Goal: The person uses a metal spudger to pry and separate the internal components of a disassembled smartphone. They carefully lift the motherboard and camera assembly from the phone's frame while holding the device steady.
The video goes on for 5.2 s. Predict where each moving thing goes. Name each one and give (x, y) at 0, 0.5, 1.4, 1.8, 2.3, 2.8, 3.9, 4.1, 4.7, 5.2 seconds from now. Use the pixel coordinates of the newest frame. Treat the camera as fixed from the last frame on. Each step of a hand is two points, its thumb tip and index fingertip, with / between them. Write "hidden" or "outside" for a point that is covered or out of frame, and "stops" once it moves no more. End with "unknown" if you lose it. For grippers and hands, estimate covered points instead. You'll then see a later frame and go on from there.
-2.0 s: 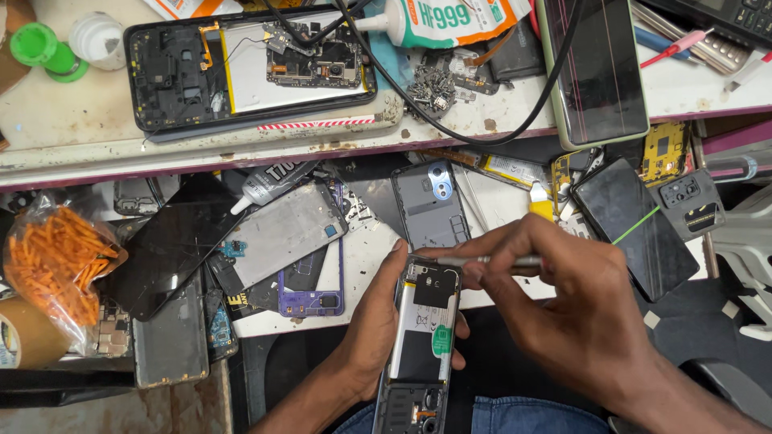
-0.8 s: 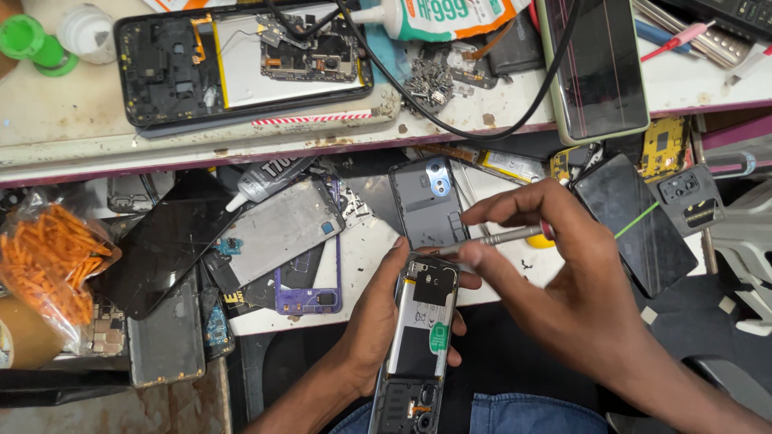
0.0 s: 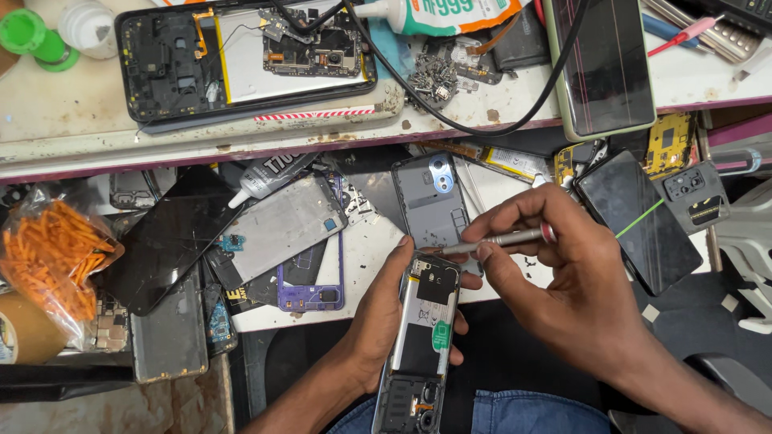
silver screwdriver with red cap: (490, 242) (510, 227) (508, 228) (488, 269) (485, 271) (489, 281) (486, 260) (481, 265) (485, 258) (485, 256)
left hand: (402, 238)/(466, 259) (393, 237)/(439, 232) (389, 237)/(443, 226) (395, 237)/(462, 240) (395, 240)/(465, 246) (392, 240)/(460, 248) (390, 234)/(460, 257) stops
right hand: (488, 253)/(500, 227) (506, 237)/(519, 214) (503, 235)/(513, 216) (489, 278)/(504, 251) (477, 279)/(497, 251) (470, 282)/(490, 269) (468, 266)/(492, 244) (478, 282)/(485, 259) (484, 274)/(489, 243) (472, 261)/(484, 235)

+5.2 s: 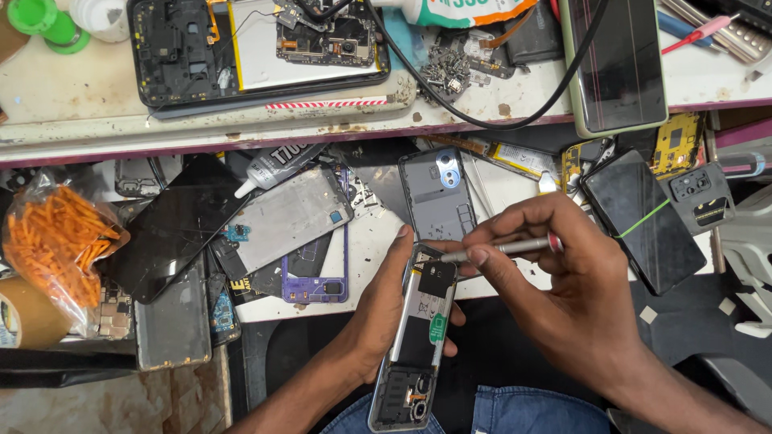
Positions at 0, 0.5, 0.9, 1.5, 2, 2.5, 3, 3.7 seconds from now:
silver screwdriver with red cap: (495, 251) (515, 238) (513, 223) (516, 220) (579, 232) (565, 273) (559, 285) (551, 303)
left hand: (401, 230)/(465, 253) (398, 232)/(442, 231) (399, 238)/(450, 216) (399, 237)/(445, 220) (392, 231)/(461, 242) (386, 230)/(470, 243) (394, 229)/(475, 251) (405, 226)/(480, 280)
right hand: (481, 256)/(493, 230) (508, 239)/(526, 214) (506, 223)/(522, 202) (505, 220)/(522, 203) (578, 182)/(588, 176) (519, 224)/(519, 224) (464, 299)/(468, 284) (465, 289)/(449, 297)

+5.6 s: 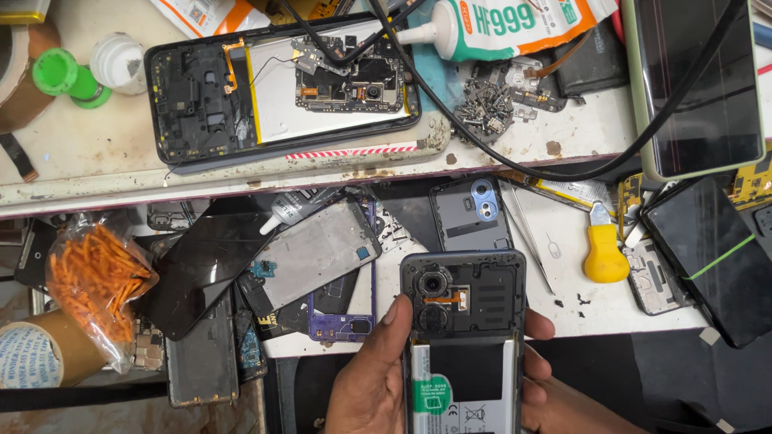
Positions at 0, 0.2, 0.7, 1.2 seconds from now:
opened smartphone with green battery sticker: (463, 376) (467, 379) (466, 366) (438, 336)
left hand: (391, 295)/(508, 288) (394, 302)/(508, 297) (386, 285)/(519, 301) (363, 260)/(468, 261)

